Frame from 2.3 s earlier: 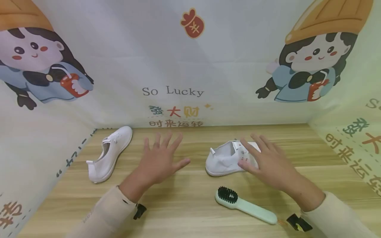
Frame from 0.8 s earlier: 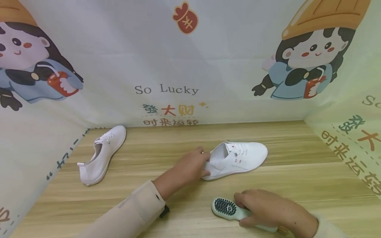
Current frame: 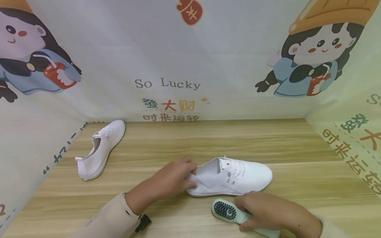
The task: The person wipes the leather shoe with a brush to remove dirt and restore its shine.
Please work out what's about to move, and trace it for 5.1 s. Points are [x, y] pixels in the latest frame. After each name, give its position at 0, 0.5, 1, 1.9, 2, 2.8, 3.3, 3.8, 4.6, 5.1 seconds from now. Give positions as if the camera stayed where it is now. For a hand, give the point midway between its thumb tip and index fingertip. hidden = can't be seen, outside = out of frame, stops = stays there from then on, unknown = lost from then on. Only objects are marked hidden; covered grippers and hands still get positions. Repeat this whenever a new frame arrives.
white leather shoe: [230, 178] [227, 184] [223, 185] [223, 176] [222, 176] [222, 176] [217, 181] stops
pale green shoe brush: [241, 216] [241, 217] [238, 216] [239, 200] [239, 202] [237, 205] [234, 197] [215, 182] [229, 181] [215, 182]
left hand: [191, 178] [185, 183] [181, 182] [186, 167] [186, 166] [185, 177] [180, 185] [182, 184] stops
right hand: [232, 217] [232, 216] [231, 215] [232, 201] [231, 201] [228, 203] [224, 194] [204, 176] [214, 176] [203, 177]

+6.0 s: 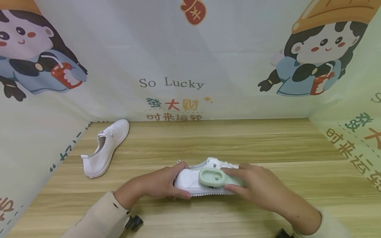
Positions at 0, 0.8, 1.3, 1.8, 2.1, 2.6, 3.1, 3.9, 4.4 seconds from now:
pale green shoe brush: [229, 179] [228, 179] [228, 180] [232, 182] [234, 181] [229, 182] [236, 181] [246, 180] [237, 182]
right hand: [215, 174] [220, 172] [219, 175] [223, 175] [224, 174] [221, 176] [226, 174] [236, 175] [227, 176]

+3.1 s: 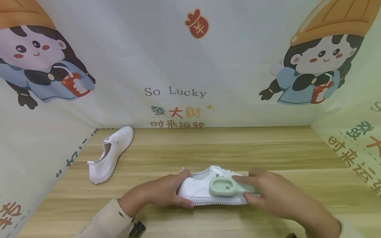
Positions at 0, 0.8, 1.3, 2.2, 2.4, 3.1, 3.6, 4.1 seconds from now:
pale green shoe brush: [239, 188] [249, 187] [239, 189] [241, 191] [229, 193] [230, 193] [247, 189] [226, 196]
right hand: [228, 181] [239, 182] [230, 184] [231, 185] [221, 186] [221, 186] [237, 184] [218, 189]

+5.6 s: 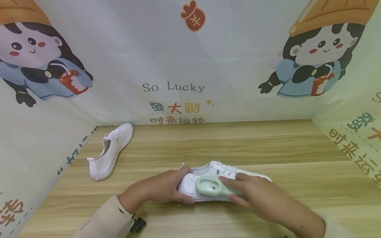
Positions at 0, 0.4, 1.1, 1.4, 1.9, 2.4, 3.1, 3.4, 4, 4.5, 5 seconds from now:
pale green shoe brush: [224, 189] [219, 191] [233, 187] [243, 186] [240, 188] [227, 190] [249, 187] [260, 184] [246, 185] [240, 185] [245, 184]
right hand: [216, 183] [211, 184] [223, 182] [233, 182] [230, 182] [218, 184] [239, 184] [252, 181] [235, 182] [229, 179] [235, 181]

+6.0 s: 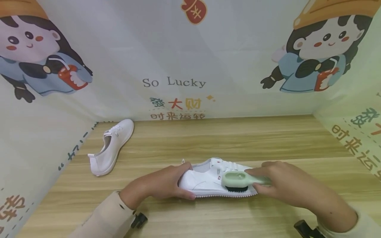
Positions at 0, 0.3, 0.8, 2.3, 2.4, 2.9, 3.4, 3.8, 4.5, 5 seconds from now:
pale green shoe brush: [250, 180] [241, 182] [248, 181] [229, 180] [226, 180] [229, 180] [244, 182] [252, 182] [245, 182] [230, 182]
right hand: [239, 174] [232, 177] [239, 178] [219, 176] [216, 175] [218, 176] [233, 179] [241, 180] [233, 180] [219, 178]

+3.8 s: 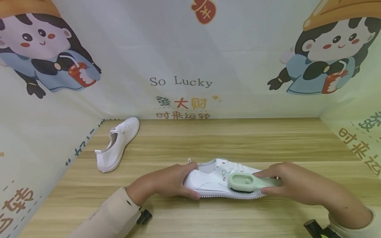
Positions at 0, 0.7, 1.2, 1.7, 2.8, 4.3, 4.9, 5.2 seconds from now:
white leather shoe: [227, 180] [228, 180] [228, 180] [228, 180] [221, 173] [222, 178] stops
pale green shoe brush: [257, 182] [250, 183] [235, 182] [238, 182] [261, 171] [268, 172] [270, 175] [272, 180]
left hand: [194, 182] [195, 183] [195, 183] [194, 182] [188, 174] [188, 173] stops
right hand: [246, 181] [238, 180] [224, 177] [227, 177] [250, 168] [255, 170] [258, 175] [261, 179]

